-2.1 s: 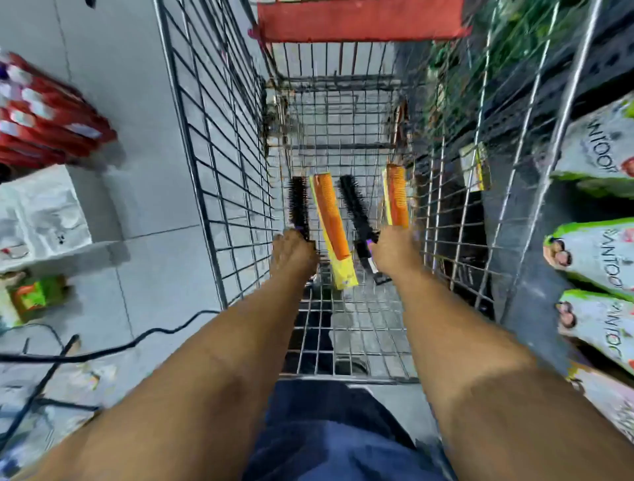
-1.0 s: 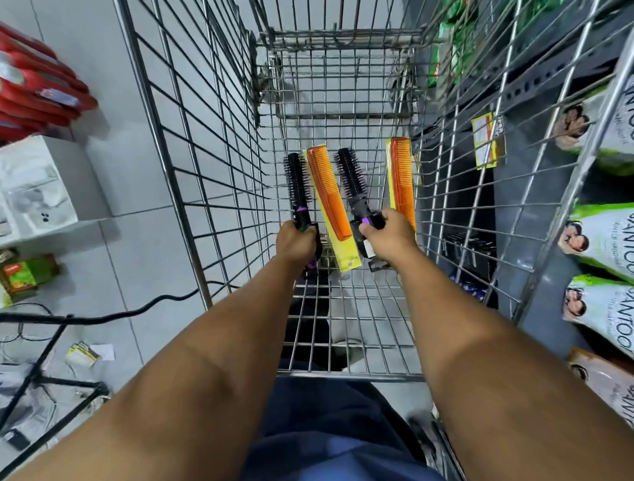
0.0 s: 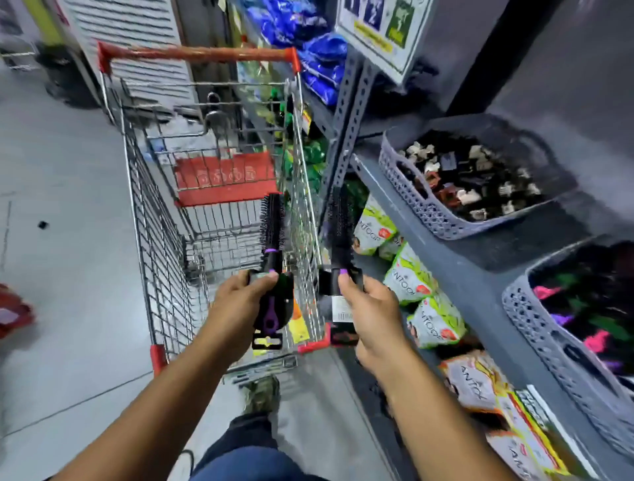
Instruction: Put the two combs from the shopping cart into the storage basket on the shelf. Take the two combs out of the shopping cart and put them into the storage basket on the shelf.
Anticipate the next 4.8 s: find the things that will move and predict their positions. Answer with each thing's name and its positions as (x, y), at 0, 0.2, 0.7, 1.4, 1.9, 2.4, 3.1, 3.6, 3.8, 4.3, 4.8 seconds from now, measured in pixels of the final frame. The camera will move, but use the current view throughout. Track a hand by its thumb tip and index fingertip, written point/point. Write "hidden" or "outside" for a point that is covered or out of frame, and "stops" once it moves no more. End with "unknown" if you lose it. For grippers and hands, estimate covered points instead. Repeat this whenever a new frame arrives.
black round hairbrush with purple handle: (271, 263) (360, 266) outside outside outside outside stops
black round hairbrush with white barcode tag: (340, 260) (442, 278) outside outside outside outside stops
orange comb in yellow packet: (296, 317) (296, 317) (296, 317) (296, 317) (296, 317) (296, 317) (296, 317) (296, 317) (296, 317) (296, 317) (231, 273)
left hand: (284, 274)/(285, 286) (370, 283)/(380, 299) outside outside/(618, 323) outside/(611, 319) outside/(631, 273) (329, 199)/(314, 166) (202, 250)/(187, 228) (211, 269)/(195, 252) (239, 304)/(221, 310) (249, 310)/(234, 316)
right hand: (348, 276)/(341, 284) (450, 302)/(438, 303) outside outside outside outside (413, 235)/(440, 198) (293, 256)/(300, 223) (281, 268)/(286, 238) (284, 298)/(291, 283) (287, 302)/(293, 293)

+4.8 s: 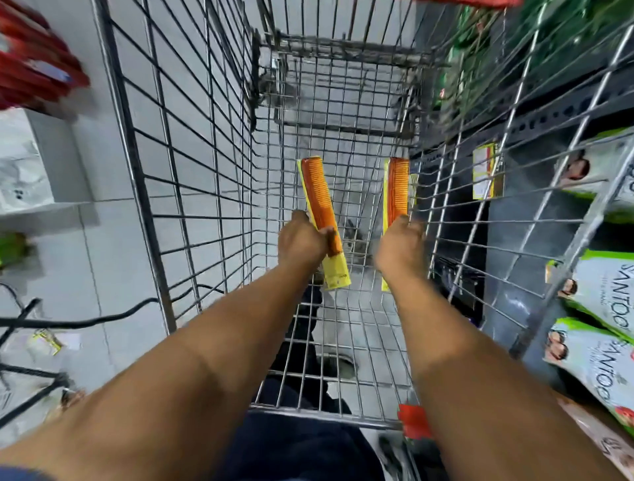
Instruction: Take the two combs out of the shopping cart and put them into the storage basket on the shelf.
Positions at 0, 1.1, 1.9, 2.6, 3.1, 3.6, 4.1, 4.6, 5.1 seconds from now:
orange comb in yellow packet: (323, 220) (321, 218) (480, 340) outside outside outside outside outside outside
orange comb in yellow packet: (396, 214) (393, 232) outside hidden hidden outside outside outside outside
left hand: (331, 227)/(308, 224) (317, 226)/(322, 226) outside unknown
right hand: (391, 235)/(404, 220) (391, 225)/(389, 228) outside unknown

